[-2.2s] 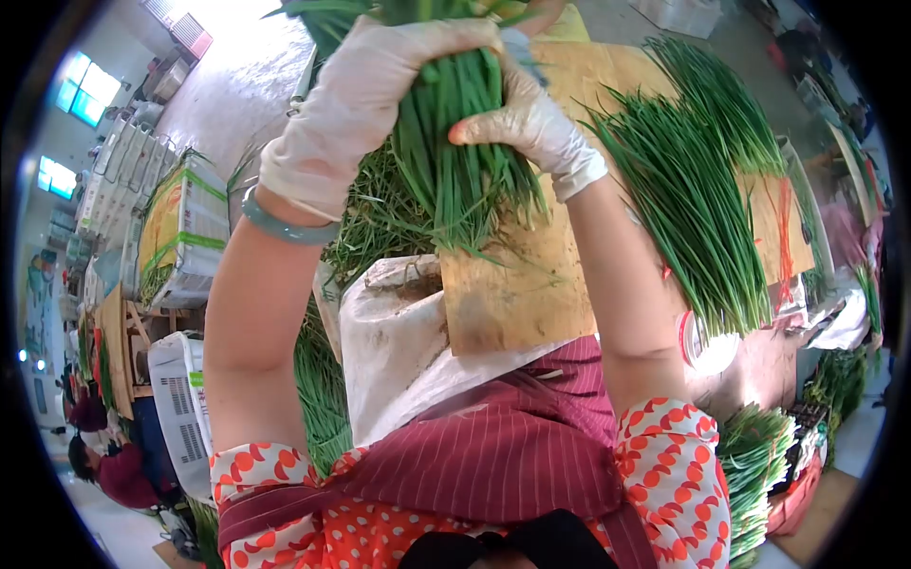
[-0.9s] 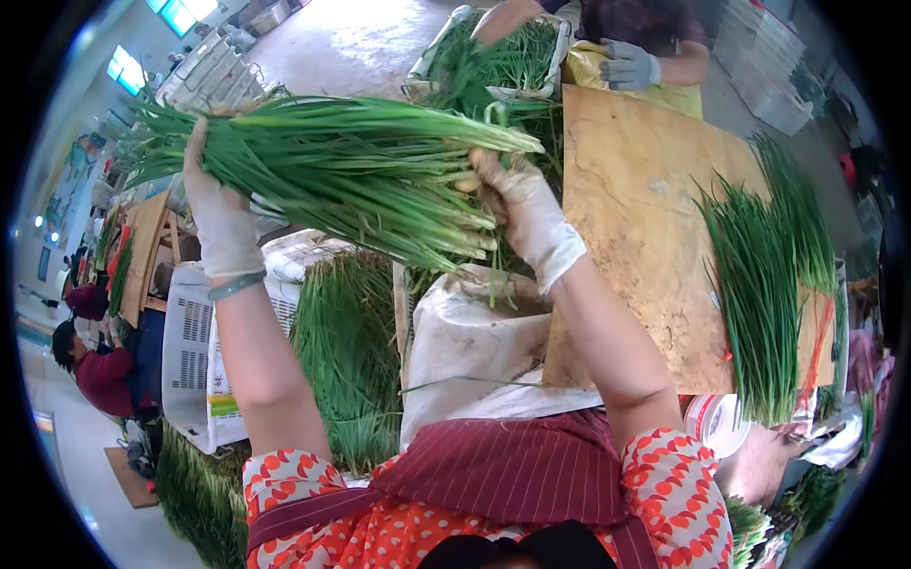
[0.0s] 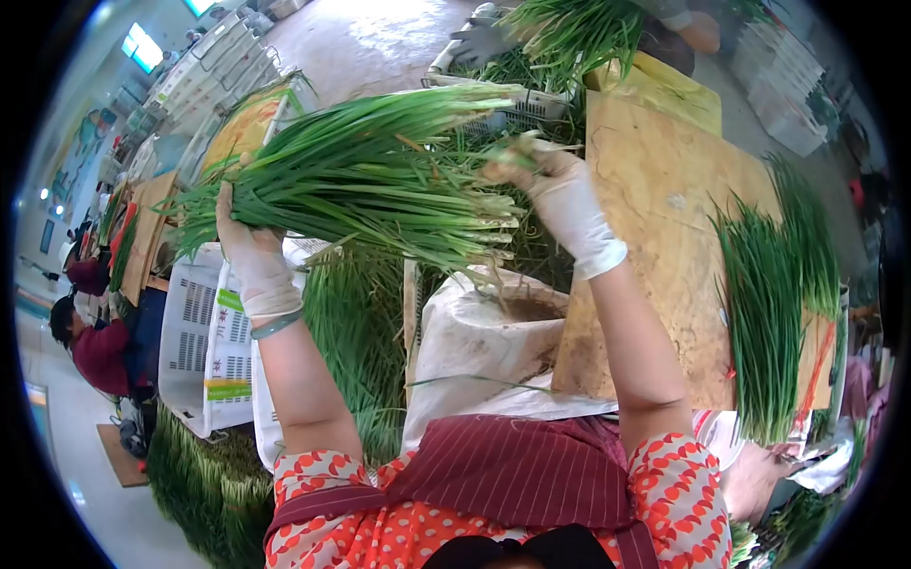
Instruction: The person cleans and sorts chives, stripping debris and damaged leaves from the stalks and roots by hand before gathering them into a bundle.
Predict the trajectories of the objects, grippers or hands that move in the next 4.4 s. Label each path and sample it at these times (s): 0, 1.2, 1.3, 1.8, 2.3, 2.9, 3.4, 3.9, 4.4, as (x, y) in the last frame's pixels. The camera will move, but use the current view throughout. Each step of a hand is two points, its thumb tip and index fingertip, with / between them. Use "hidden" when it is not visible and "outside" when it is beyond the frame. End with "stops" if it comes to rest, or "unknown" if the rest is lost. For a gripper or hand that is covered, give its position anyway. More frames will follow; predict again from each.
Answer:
bunch of green chives: (359, 178) (349, 192) (332, 196) (322, 201) (326, 192) (322, 182) (282, 191) (282, 199) (276, 205)
left hand: (225, 186)/(240, 164) (218, 203)/(232, 183) (210, 213)/(225, 194) (197, 224)/(210, 202) (203, 201)/(215, 177) (199, 197)/(213, 174) (185, 215)/(194, 196) (168, 239)/(176, 215) (168, 219)/(172, 191)
right hand: (506, 168)/(505, 150) (565, 151)/(557, 144) (597, 148)/(591, 143) (496, 154)/(490, 151) (424, 156)/(425, 147) (436, 193)/(438, 181) (431, 209)/(422, 162) (497, 179)/(497, 164) (338, 185)/(335, 191)

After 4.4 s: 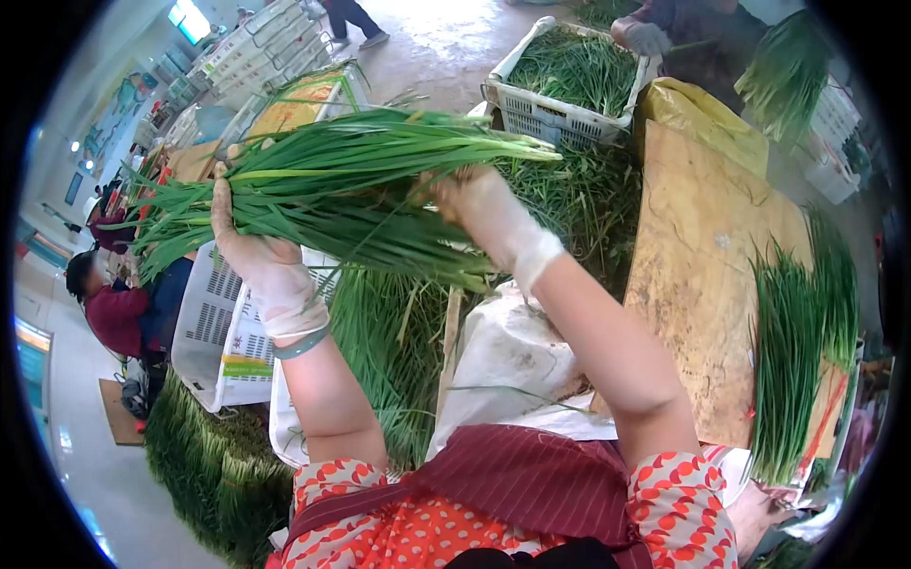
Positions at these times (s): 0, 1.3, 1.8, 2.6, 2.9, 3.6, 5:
bunch of green chives: (349, 192) (332, 238) (349, 244) (320, 276) (318, 284) (319, 291) (328, 286)
left hand: (221, 188)/(228, 158) (202, 243)/(203, 224) (223, 231)/(227, 214) (199, 288)/(202, 276) (198, 298)/(197, 279) (201, 305)/(194, 278) (190, 287)/(186, 258)
right hand: (422, 182)/(416, 187) (545, 168)/(532, 168) (469, 192)/(461, 183) (490, 193)/(480, 164) (433, 203)/(421, 195) (487, 243)/(472, 218) (463, 231)/(458, 220)

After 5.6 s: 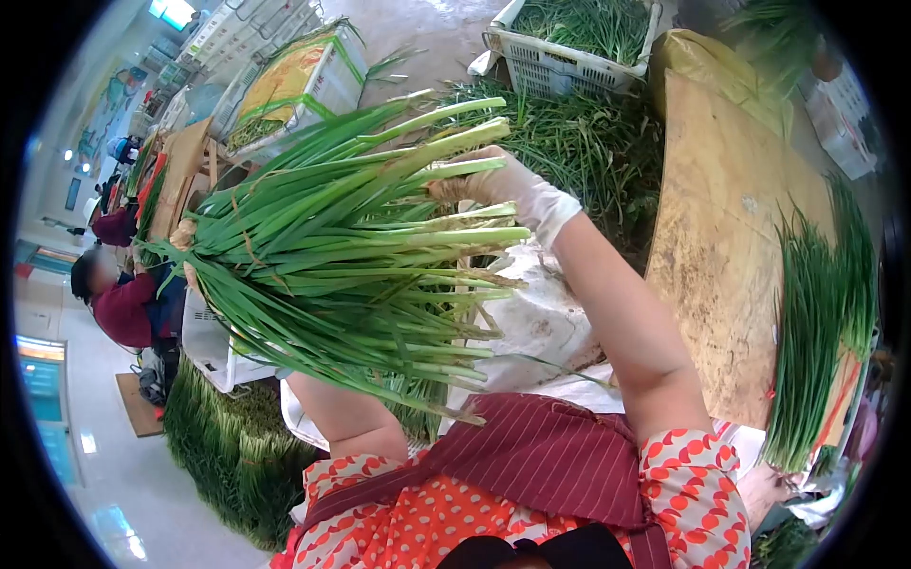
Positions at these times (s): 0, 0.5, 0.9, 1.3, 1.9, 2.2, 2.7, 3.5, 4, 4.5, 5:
bunch of green chives: (330, 253) (353, 239) (297, 261) (318, 248) (323, 257) (323, 271) (331, 263) (328, 260) (323, 267) (343, 261) (339, 262)
left hand: (183, 266)/(178, 230) (212, 248)/(214, 215) (196, 258)/(197, 236) (196, 252)/(198, 212) (199, 257)/(195, 223) (202, 267)/(215, 225) (209, 253)/(213, 231) (201, 268)/(206, 242) (197, 286)/(199, 251) (212, 251)/(222, 225) (214, 264)/(227, 238)
right hand: (436, 188)/(431, 175) (523, 138)/(507, 145) (493, 151)/(483, 118) (455, 141)/(453, 140) (450, 182)/(426, 126) (427, 211)/(395, 176) (450, 163)/(442, 159) (433, 182)/(422, 180) (550, 126)/(551, 97) (505, 143)/(492, 161) (506, 193)/(499, 204)

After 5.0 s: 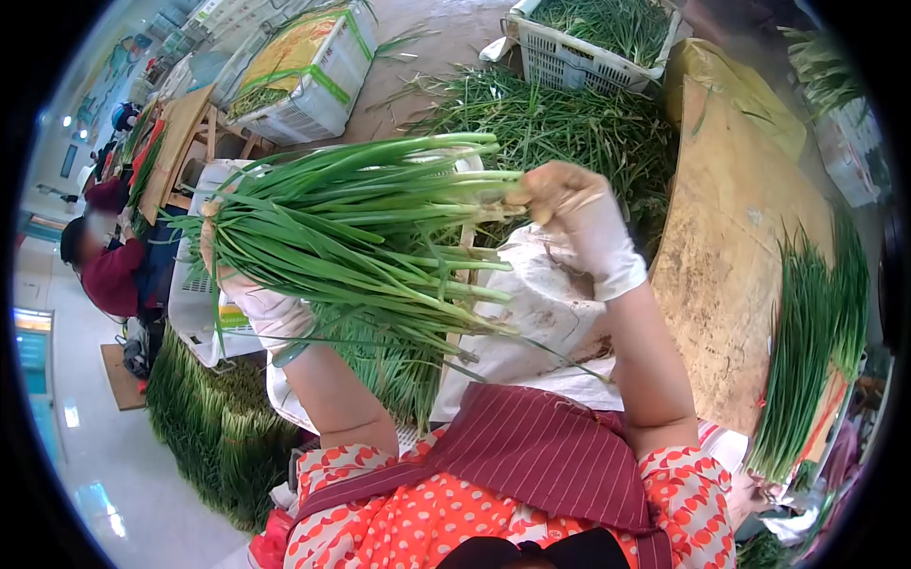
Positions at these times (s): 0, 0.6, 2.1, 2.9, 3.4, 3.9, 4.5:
bunch of green chives: (344, 235) (325, 220) (332, 216) (335, 212) (332, 210) (319, 165) (335, 196)
left hand: (209, 228)/(226, 201) (195, 241)/(196, 219) (202, 225)/(208, 191) (203, 220)/(207, 186) (195, 217)/(202, 186) (264, 135)/(254, 118) (346, 236)/(310, 186)
right hand: (535, 176)/(525, 186) (418, 230)/(411, 234) (437, 227)/(413, 211) (450, 193)/(443, 178) (567, 169)/(560, 161) (389, 229)/(396, 109) (430, 170)/(373, 148)

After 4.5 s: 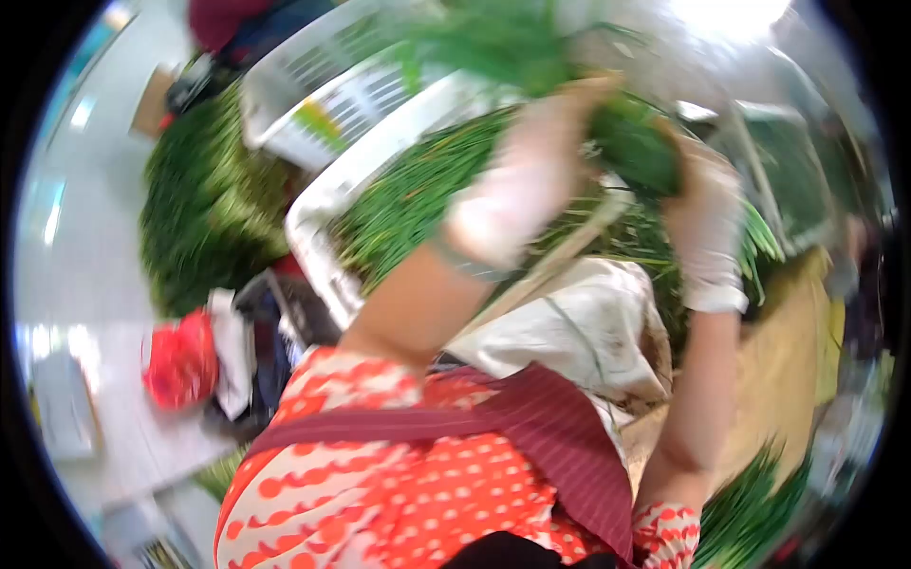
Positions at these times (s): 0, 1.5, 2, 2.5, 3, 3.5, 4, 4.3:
bunch of green chives: (612, 121) (669, 114) (676, 144) (674, 144) (665, 138) (671, 144) (662, 137) (667, 146)
left hand: (605, 160)/(617, 96) (544, 91)/(561, 85) (562, 92)/(586, 88) (561, 90)/(584, 87) (560, 87)/(584, 83) (548, 93)/(575, 85) (567, 115)/(574, 93) (587, 117)/(575, 79)
right hand: (681, 180)/(668, 124) (756, 288)/(734, 283) (792, 324)/(794, 300) (813, 345)/(808, 329) (716, 286)/(729, 273) (712, 253)/(696, 242) (798, 294)/(804, 275) (753, 235)/(762, 227)

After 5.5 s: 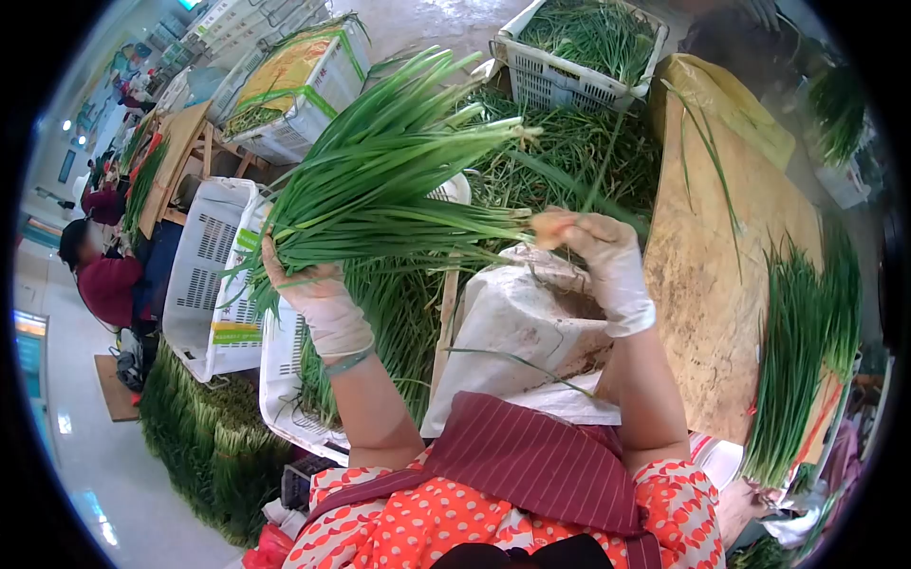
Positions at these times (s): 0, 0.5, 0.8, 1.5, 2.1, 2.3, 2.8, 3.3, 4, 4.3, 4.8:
bunch of green chives: (382, 178) (386, 193) (373, 192) (378, 211) (369, 211) (371, 211) (370, 208) (364, 209) (366, 222) (381, 208) (720, 190)
left hand: (262, 242)/(273, 212) (264, 249)/(272, 215) (255, 249)/(262, 217) (252, 252)/(268, 215) (254, 251)/(268, 217) (259, 247)/(272, 212) (251, 257)/(262, 221) (255, 254)/(251, 221) (247, 264)/(256, 223) (251, 249)/(255, 200) (615, 115)/(632, 107)
right hand: (559, 231)/(544, 221) (564, 176)/(555, 156) (425, 218)/(422, 212) (484, 264)/(488, 247) (548, 152)/(542, 126) (411, 213)/(401, 185) (539, 161)/(541, 117) (522, 147)/(507, 145) (503, 203)/(497, 174) (561, 175)/(548, 186) (859, 339)/(854, 319)

